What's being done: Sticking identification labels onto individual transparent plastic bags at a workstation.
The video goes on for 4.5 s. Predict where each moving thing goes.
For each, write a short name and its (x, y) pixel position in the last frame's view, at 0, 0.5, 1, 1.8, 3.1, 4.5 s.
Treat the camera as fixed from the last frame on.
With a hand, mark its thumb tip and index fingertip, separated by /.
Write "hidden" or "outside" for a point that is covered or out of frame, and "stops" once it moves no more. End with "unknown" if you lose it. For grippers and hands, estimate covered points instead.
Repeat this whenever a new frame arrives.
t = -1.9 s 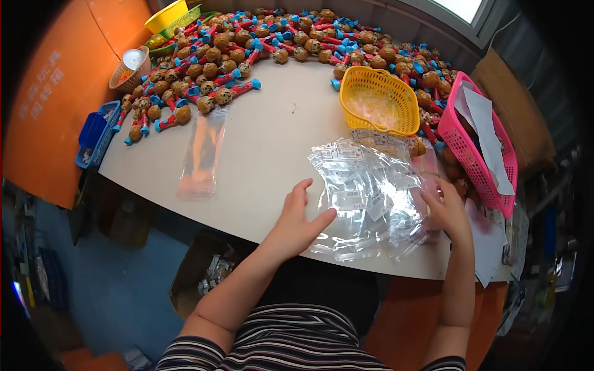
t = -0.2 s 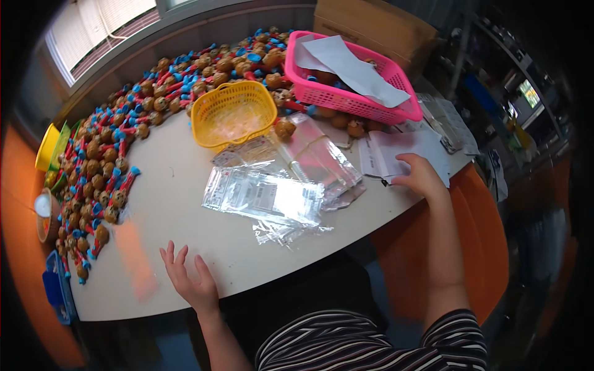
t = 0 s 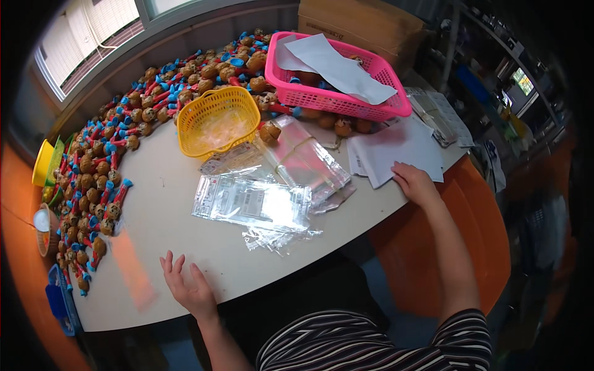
stack of white backing sheets: (399, 151) (409, 138) (395, 155) (401, 150) (404, 144) (412, 128)
left hand: (191, 268)/(183, 258) (210, 262)/(204, 252) (216, 270)/(211, 261) (370, 197)/(367, 182) (368, 175)/(368, 169) (366, 170)/(367, 171)
right hand: (395, 182)/(395, 168) (422, 148)/(426, 146) (384, 178)/(387, 153) (388, 169)/(379, 156) (386, 170)/(383, 152) (421, 144)/(422, 142)

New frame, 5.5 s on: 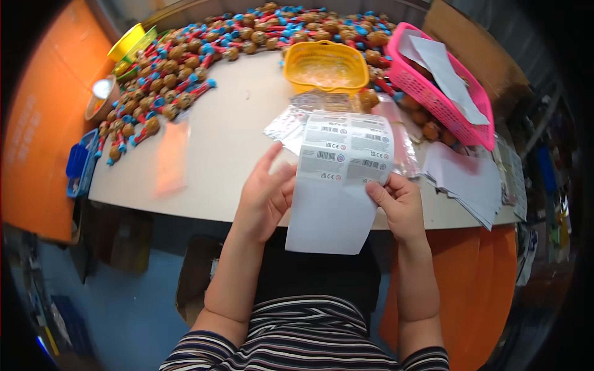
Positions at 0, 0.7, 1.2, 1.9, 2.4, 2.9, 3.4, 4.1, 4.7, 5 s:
sheet of barcode labels: (338, 184) (255, 182) (251, 189) (251, 187) (250, 187) (247, 186) (253, 185) (253, 184) (258, 184) (260, 182)
barcode label: (366, 173) hidden hidden hidden hidden hidden hidden hidden (281, 174) (279, 170)
barcode label: (321, 170) (245, 178) (243, 181) (240, 182) (237, 183) (237, 181) (244, 187) (245, 187) (271, 157) (275, 150)
barcode label: (324, 153) hidden hidden hidden hidden hidden (237, 176) (241, 169) (243, 164) (245, 163)
left hand: (283, 164)/(285, 146) (245, 189)/(255, 189) (250, 202)/(254, 203) (246, 201)/(246, 206) (244, 205)/(241, 207) (241, 204)/(238, 203) (239, 208)/(242, 203) (243, 209)/(244, 201) (247, 209)/(250, 211) (247, 207)/(253, 207)
right hand: (365, 186)/(360, 184) (256, 191)/(252, 179) (250, 190)/(245, 184) (248, 190)/(245, 186) (247, 195)/(241, 188) (246, 196)/(240, 189) (259, 177)/(256, 165) (243, 192)/(240, 187) (284, 138)/(278, 143) (289, 136)/(283, 138)

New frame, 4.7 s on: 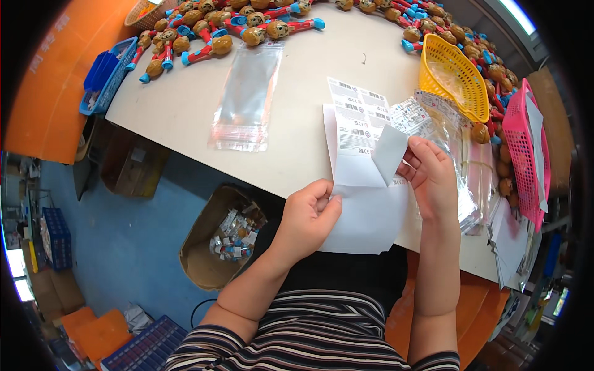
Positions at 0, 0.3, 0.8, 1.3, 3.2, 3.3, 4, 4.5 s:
barcode label: (394, 176) (394, 171) (423, 153) (390, 166) (340, 155) (340, 156) (308, 144) (308, 141)
barcode label: (390, 151) (398, 147) (455, 131) (355, 171) hidden hidden (254, 105) (245, 96)
left hand: (339, 199)/(341, 203) (339, 196)/(344, 197) (332, 189)/(339, 189) (354, 176)/(355, 165) (244, 123)/(227, 84) (243, 124)/(226, 84) (289, 144)/(248, 109) (289, 140)/(243, 107)
right hand: (415, 140)/(404, 140) (422, 142)/(411, 138) (474, 139)/(465, 128) (359, 199)/(359, 194) (343, 191)/(345, 155) (345, 191)/(348, 156) (323, 133)/(327, 137) (322, 140)/(329, 137)

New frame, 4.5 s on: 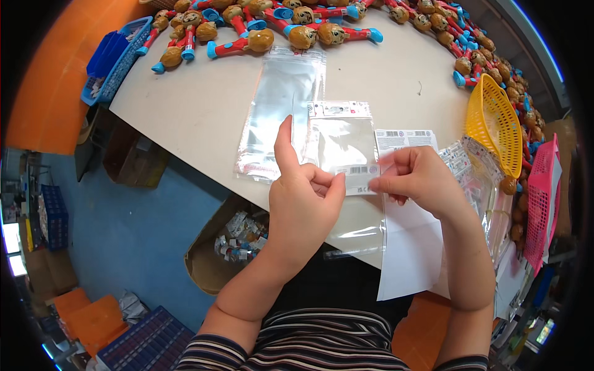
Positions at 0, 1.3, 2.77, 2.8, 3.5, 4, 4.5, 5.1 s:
barcode label: (357, 179) (352, 177) (406, 140) stops
barcode label: (293, 116) (310, 111) (308, 115) (308, 114) (268, 111) (242, 110) (367, 172) (364, 159)
clear plastic bag with printed header: (347, 176) (347, 176) (348, 175) (348, 174) (407, 143) stops
clear plastic bag with printed header: (283, 113) (283, 113) (283, 113) (283, 113) (293, 117) (353, 155) stops
left hand: (341, 179)/(288, 128) (342, 175)/(302, 126) (341, 185)/(301, 122) (341, 185)/(301, 123) (260, 131)/(213, 94) (268, 138)/(236, 95) (341, 169)/(353, 171) (346, 158)/(324, 124)
right hand: (374, 184)/(380, 178) (369, 170)/(377, 173) (368, 165)/(380, 149) (363, 167)/(369, 146) (309, 162)/(304, 132) (384, 203)/(379, 186) (392, 175)/(392, 167) (389, 154)/(388, 160)

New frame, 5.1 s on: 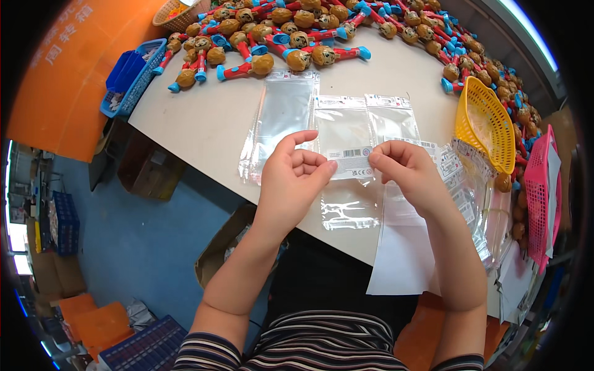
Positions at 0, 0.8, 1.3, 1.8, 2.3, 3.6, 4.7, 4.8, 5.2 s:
sheet of barcode labels: (407, 218) (407, 218) (407, 218) (407, 218) (404, 222) (388, 209) (382, 191) (365, 196) (350, 211)
barcode label: (398, 148) (398, 148) (398, 148) (398, 148) (398, 148) (386, 117) (409, 120) (423, 123) (429, 141)
clear plastic bag with printed header: (396, 148) (396, 148) (396, 148) (399, 152) (404, 159) (387, 133) (411, 135) (425, 135) (430, 149)
clear plastic bag with printed header: (347, 160) (347, 160) (347, 160) (345, 166) (371, 151) (402, 170) (454, 172) (458, 177) (461, 185)
barcode label: hidden hidden hidden hidden hidden hidden (374, 161) (358, 167) (334, 185)
barcode label: hidden hidden hidden hidden hidden hidden (404, 167) (388, 174) (366, 188)
left hand: (334, 164)/(316, 136) (332, 154)/(317, 133) (335, 156)/(322, 136) (340, 172)/(338, 140) (377, 157)/(377, 128) (406, 166)/(408, 144) (370, 177)/(350, 160) (350, 183)/(333, 168) (346, 219)/(316, 192)
right hand: (372, 158)/(374, 164) (366, 151)/(374, 157) (366, 152)/(374, 157) (373, 176)/(371, 151) (418, 252)/(435, 247) (404, 225)/(420, 221) (415, 180)/(422, 165) (423, 182)/(431, 167) (378, 215)/(386, 177)

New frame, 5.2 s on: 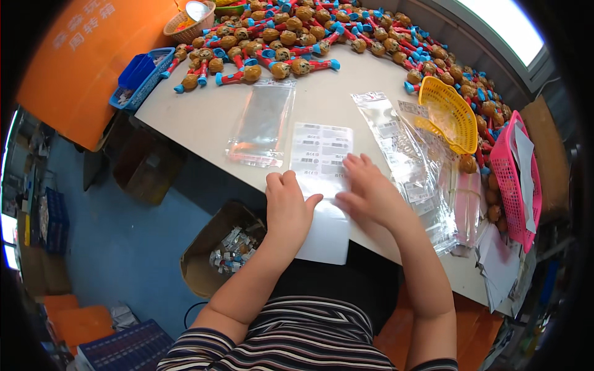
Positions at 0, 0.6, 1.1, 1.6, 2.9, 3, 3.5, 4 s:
sheet of barcode labels: (321, 192) (338, 199) (346, 196) (337, 200) (346, 180) (344, 182) (344, 188) (344, 188)
barcode label: (306, 168) (326, 174) (342, 178) (342, 179) (421, 135) (444, 134) (334, 162) (299, 177)
barcode label: (334, 171) (356, 176) hidden hidden (393, 153) (419, 140) (359, 155) hidden
left hand: (318, 199)/(291, 174) (319, 188)/(316, 185) (331, 188)/(333, 182) (334, 199)/(336, 190) (314, 182)/(320, 184) (314, 179)/(319, 181) (325, 166)/(324, 165) (293, 166)/(295, 165)
right hand: (346, 194)/(351, 161) (368, 190)/(375, 164) (364, 185)/(367, 167) (347, 195)/(346, 187) (438, 141)/(431, 137) (459, 144)/(453, 137) (335, 193)/(334, 177) (334, 157)/(330, 144)

